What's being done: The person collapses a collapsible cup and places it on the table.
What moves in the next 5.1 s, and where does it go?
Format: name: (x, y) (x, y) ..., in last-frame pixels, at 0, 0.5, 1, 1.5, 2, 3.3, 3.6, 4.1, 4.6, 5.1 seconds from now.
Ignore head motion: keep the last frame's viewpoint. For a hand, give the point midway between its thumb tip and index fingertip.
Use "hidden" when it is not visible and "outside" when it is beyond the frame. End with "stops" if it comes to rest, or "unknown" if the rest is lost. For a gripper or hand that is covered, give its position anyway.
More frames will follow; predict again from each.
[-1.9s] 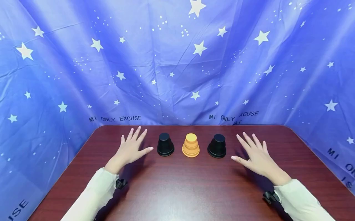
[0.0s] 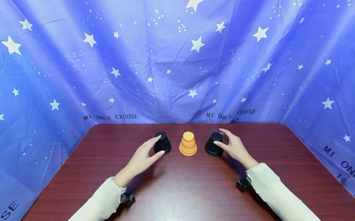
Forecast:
black collapsible cup: (214, 144) (214, 144) (210, 143) (199, 145) (192, 147) (187, 149) stops
left hand: (165, 145) (170, 146) (176, 147) (179, 144) (183, 142) (185, 142) (184, 141) stops
right hand: (220, 136) (218, 138) (214, 139) (205, 145) (197, 150) (191, 155) (193, 154) (200, 145) (197, 136) (194, 138)

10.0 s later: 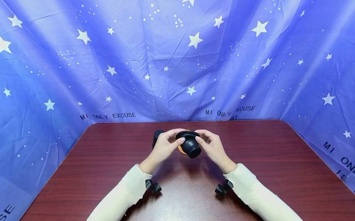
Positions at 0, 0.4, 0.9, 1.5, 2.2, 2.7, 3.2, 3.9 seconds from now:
right hand: (197, 136) (196, 137) (192, 141) (192, 142) (194, 139) (192, 141) (192, 142) (198, 135)

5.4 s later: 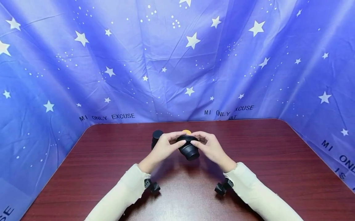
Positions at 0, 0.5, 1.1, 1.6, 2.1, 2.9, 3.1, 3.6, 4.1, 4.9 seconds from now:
black collapsible cup: (188, 147) (189, 141) (188, 142) (188, 142) (187, 145) (186, 144) (186, 144) (186, 142) (188, 139) (188, 145)

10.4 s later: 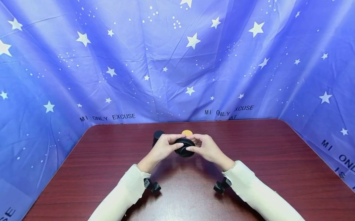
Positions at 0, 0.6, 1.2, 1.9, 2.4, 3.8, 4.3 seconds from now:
black collapsible cup: (185, 147) (186, 139) (184, 141) (184, 144) (184, 140) stops
left hand: (187, 140) (185, 135) (184, 136) (185, 138) (183, 133) (185, 136) (186, 136)
right hand: (188, 145) (192, 139) (191, 139) (187, 140) (190, 137) (191, 137) (191, 141)

